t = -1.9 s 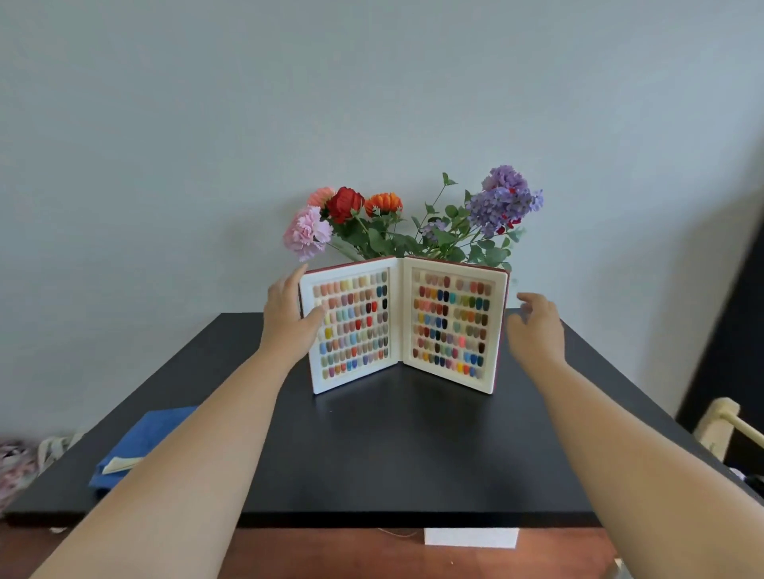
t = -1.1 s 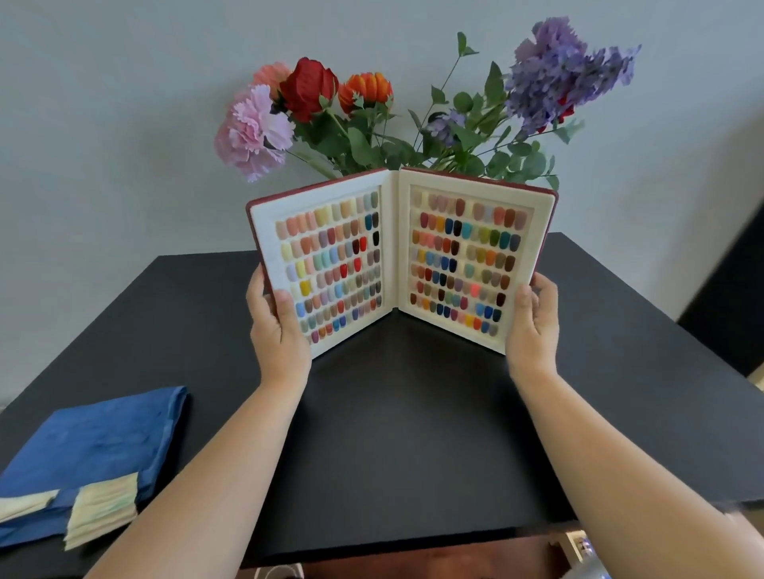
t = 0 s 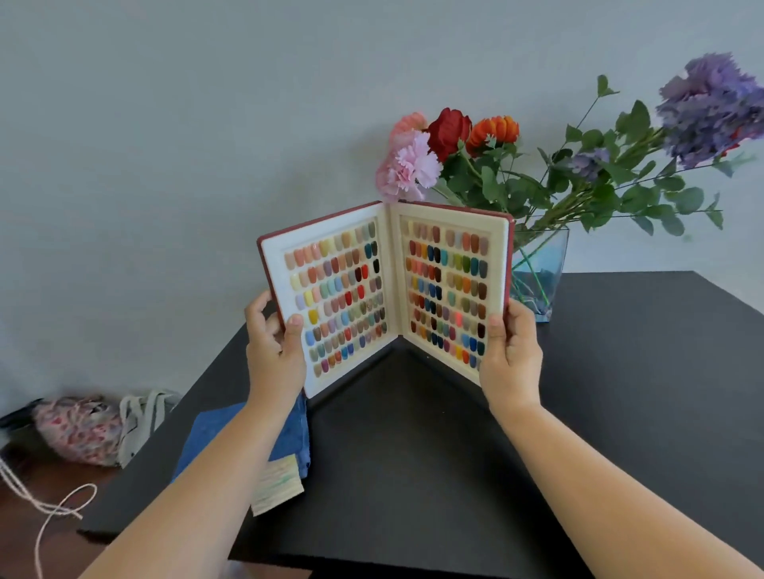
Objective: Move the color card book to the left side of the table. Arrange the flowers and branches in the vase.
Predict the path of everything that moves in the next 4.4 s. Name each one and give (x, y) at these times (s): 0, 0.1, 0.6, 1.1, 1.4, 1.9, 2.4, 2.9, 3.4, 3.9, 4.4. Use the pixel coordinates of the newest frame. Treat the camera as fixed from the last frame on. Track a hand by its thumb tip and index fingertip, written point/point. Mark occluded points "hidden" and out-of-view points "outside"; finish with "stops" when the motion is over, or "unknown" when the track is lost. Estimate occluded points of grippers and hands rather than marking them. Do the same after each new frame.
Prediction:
nail color card book: (393, 284) (373, 281) (346, 259) (339, 242) stops
pink peony: (408, 167) (408, 167) (408, 167) (408, 167) (408, 167) (408, 167) (408, 167) (408, 167) (408, 167) (427, 160) (463, 124)
purple lilac stem: (714, 123) (714, 123) (714, 123) (714, 123) (714, 123) (714, 123) (714, 123) (714, 123) (714, 123) (714, 123) (607, 71)
left hand: (298, 313)/(281, 294) (282, 308)/(265, 290) (267, 273)/(253, 256) (271, 260)/(257, 244) (271, 258)/(257, 242) (275, 259)/(261, 243) (279, 279)/(258, 263) (372, 261)/(365, 245) (444, 223)/(426, 204) (462, 193)/(460, 188) (487, 167)/(489, 164)
right hand: (484, 317)/(490, 300) (457, 311)/(461, 295) (415, 281)/(417, 267) (407, 265)/(407, 252) (414, 260)/(417, 250) (410, 261)/(418, 251) (413, 287)/(427, 265) (472, 287)/(466, 268) (613, 233)/(611, 221) (581, 215)/(601, 199) (544, 168)/(547, 173)

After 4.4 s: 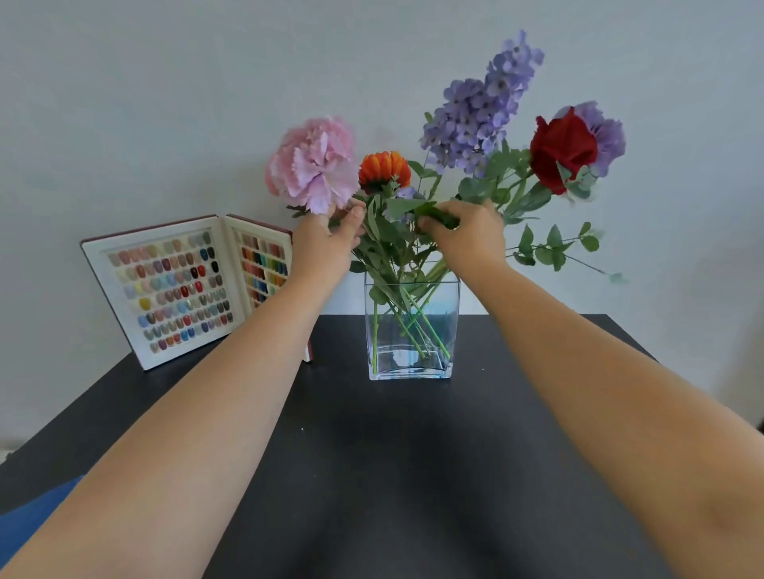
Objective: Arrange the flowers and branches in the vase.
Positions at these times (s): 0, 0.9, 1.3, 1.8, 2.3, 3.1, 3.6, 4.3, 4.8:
pink peony: (313, 165) (364, 145) (323, 161) (316, 147) (276, 201) stops
purple lilac stem: (477, 113) (437, 128) (426, 138) (372, 162) (405, 179) (426, 191) stops
large red rose: (562, 149) (536, 137) (512, 123) (468, 130) (523, 150) stops
eucalyptus sprig: (549, 247) (545, 242) (538, 235) (525, 227) (544, 272) (536, 294) (536, 294) (607, 269) (629, 276)
left hand: (357, 212)/(361, 207) (381, 198)/(387, 201) (356, 204)/(364, 208) (350, 193)/(352, 196) (363, 257)/(330, 227) (400, 245)/(368, 204) (377, 255)/(356, 216) (387, 244)/(365, 207) (362, 247)/(342, 212)
right hand: (421, 215)/(429, 220) (429, 233)/(431, 242) (428, 239)/(436, 248) (406, 251)/(411, 253) (474, 300)/(457, 293) (479, 255)/(468, 244) (480, 287)/(461, 321) (515, 264)/(507, 268) (532, 300)/(519, 298)

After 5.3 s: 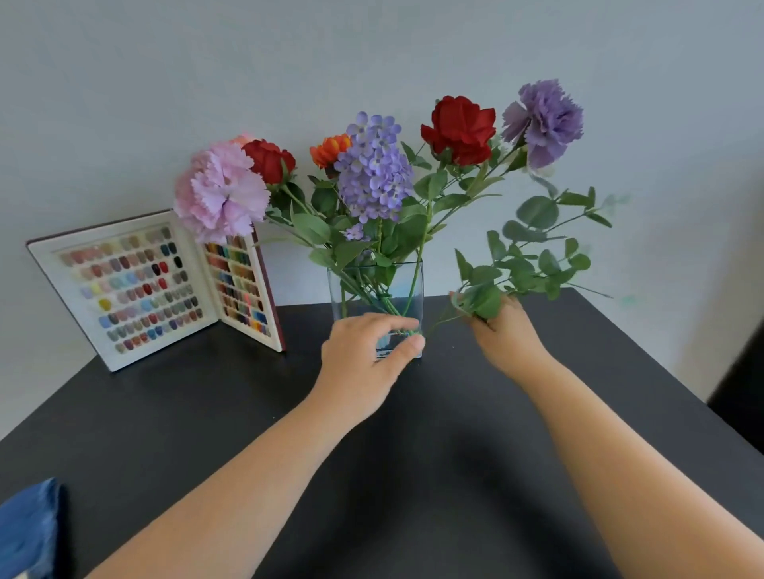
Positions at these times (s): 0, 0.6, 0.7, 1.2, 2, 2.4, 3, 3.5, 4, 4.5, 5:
purple lilac stem: (374, 170) (374, 170) (374, 170) (374, 170) (367, 126) (345, 119) (343, 121) (345, 124) (356, 127) stops
purple carnation: (544, 122) (544, 122) (544, 122) (544, 122) (544, 122) (544, 122) (544, 122) (544, 122) (544, 122) (544, 122) (469, 67)
eucalyptus sprig: (523, 265) (484, 283) (490, 271) (480, 271) (487, 95) (408, 149) (402, 188) (397, 216) (411, 221) (415, 225) (415, 225)
left hand: (420, 333)/(419, 321) (413, 354)/(421, 366) (416, 353)/(423, 364) (421, 365)/(432, 385) (375, 194)/(383, 151) (357, 193)/(362, 158) (349, 187)/(355, 154) (350, 186)/(355, 149) (357, 187)/(364, 152) stops
right hand: (468, 308)/(461, 305) (495, 281)/(485, 264) (482, 281)/(470, 272) (462, 297)/(449, 276) (467, 150)/(475, 145) (406, 198)/(412, 187) (385, 224)/(402, 216) (395, 252)/(408, 244) (422, 240)/(432, 242) (489, 207)/(477, 190) (439, 155)/(444, 152)

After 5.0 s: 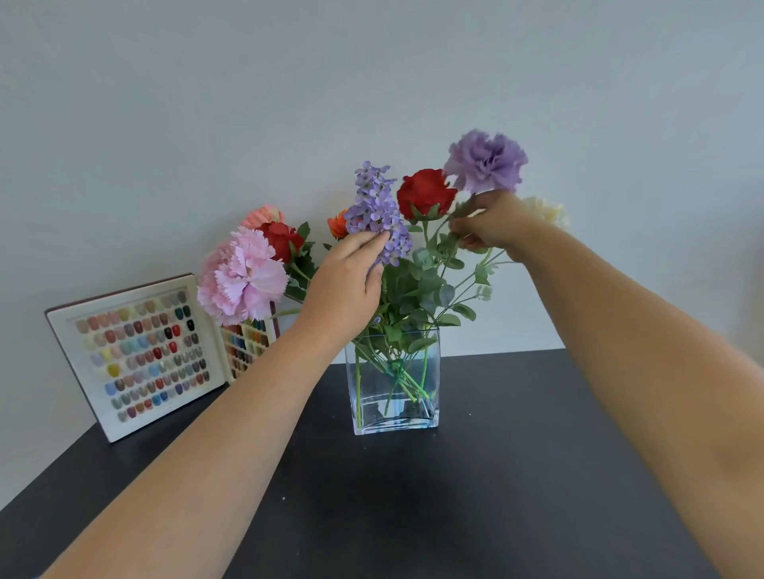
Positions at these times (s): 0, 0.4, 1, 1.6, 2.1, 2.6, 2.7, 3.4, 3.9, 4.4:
pink peony: (241, 277) (241, 277) (241, 277) (241, 277) (241, 277) (241, 277) (241, 277) (241, 277) (259, 254) (310, 205)
purple lilac stem: (377, 212) (387, 210) (390, 209) (382, 208) (386, 206) (389, 206) (388, 207) (371, 232) (363, 226) (370, 221)
large red rose: (426, 195) (426, 195) (426, 195) (426, 195) (426, 195) (426, 195) (426, 195) (426, 195) (403, 188) (414, 181)
purple carnation: (486, 162) (475, 193) (454, 227) stops
cream white carnation: (543, 215) (543, 215) (543, 215) (522, 206) (474, 179) (482, 185) (491, 196) hidden hidden hidden
left hand: (374, 263)/(382, 229) (385, 261)/(393, 226) (388, 260)/(396, 222) (383, 262)/(389, 224) (385, 260)/(393, 221) (389, 263)/(401, 225) (387, 266)/(400, 228) (322, 361)/(335, 359) (316, 284)/(318, 281) (341, 259)/(326, 275)
right hand: (452, 229)/(457, 226) (448, 257)/(446, 254) (498, 273)/(493, 283) (451, 267)/(454, 265) (450, 258)/(451, 247) (459, 265)/(447, 259) (473, 280)/(457, 266) (422, 222)/(409, 195) (373, 240)/(391, 243) (374, 234)/(397, 238)

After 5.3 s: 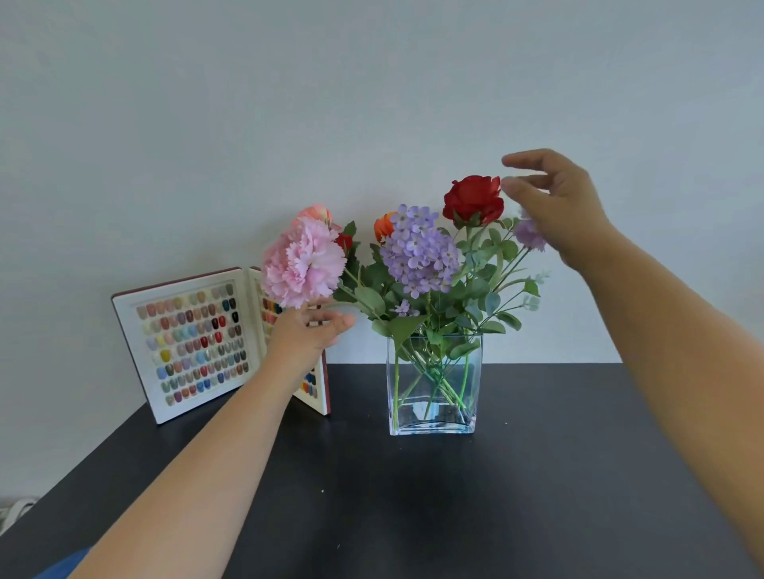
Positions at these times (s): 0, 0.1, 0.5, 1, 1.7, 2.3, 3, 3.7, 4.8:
pink peony: (302, 263) (302, 263) (302, 263) (302, 263) (317, 247) (395, 187) (338, 234) (405, 192) (367, 190)
large red rose: (474, 199) (474, 199) (465, 202) (488, 214) stops
small red rose: (343, 242) (343, 242) (343, 242) (343, 242) (324, 255) (310, 265) (314, 279) (354, 224) (327, 235)
left hand: (354, 316)/(338, 301) (344, 305)/(328, 288) (354, 327)/(331, 296) (358, 314)/(357, 310) (365, 296)/(373, 288) (366, 303)/(365, 300) (355, 305)/(350, 322) (384, 313)/(350, 279) (374, 301)/(370, 310)
right hand: (500, 179)/(502, 157) (496, 188)/(497, 157) (456, 239)/(486, 184) (398, 297)/(399, 295) (385, 307)/(389, 304) (414, 277)/(420, 279) (362, 305)/(366, 304) (383, 276)/(387, 276) (371, 280)/(377, 277)

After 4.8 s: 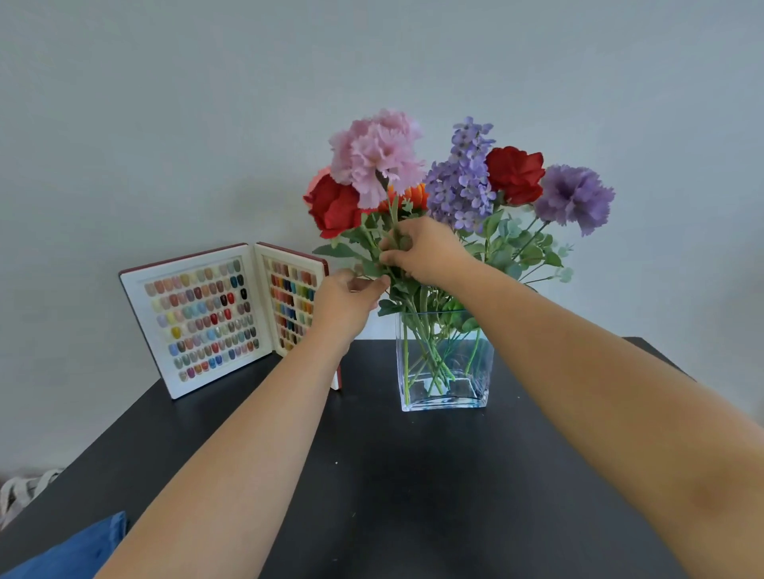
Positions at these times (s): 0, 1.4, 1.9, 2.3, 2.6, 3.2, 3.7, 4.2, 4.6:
pink peony: (377, 156) (329, 211) (318, 221) (308, 228) (312, 227) (321, 225) (327, 228) (329, 194) (331, 184)
small red rose: (335, 205) (300, 265) (293, 271) (288, 273) (290, 272) (295, 269) (299, 272) (303, 250) (300, 229)
tall eucalyptus branch: hidden hidden hidden (512, 230) (535, 225) (737, 116) (685, 101) (463, 190) (409, 239)
left hand: (386, 275)/(381, 284) (383, 301)/(374, 295) (371, 290)/(373, 286) (368, 289)/(371, 281) (370, 285)/(373, 276) (374, 286)/(376, 284) (438, 337)/(454, 316) (386, 307)/(398, 299) (353, 270)/(370, 259)
right hand: (382, 253)/(388, 249) (591, 308)/(575, 293) (512, 251)/(510, 263) (520, 240)/(514, 234) (539, 220)/(543, 220) (763, 104)/(760, 104) (738, 88)/(729, 79) (484, 200)/(488, 178) (425, 237)/(429, 230)

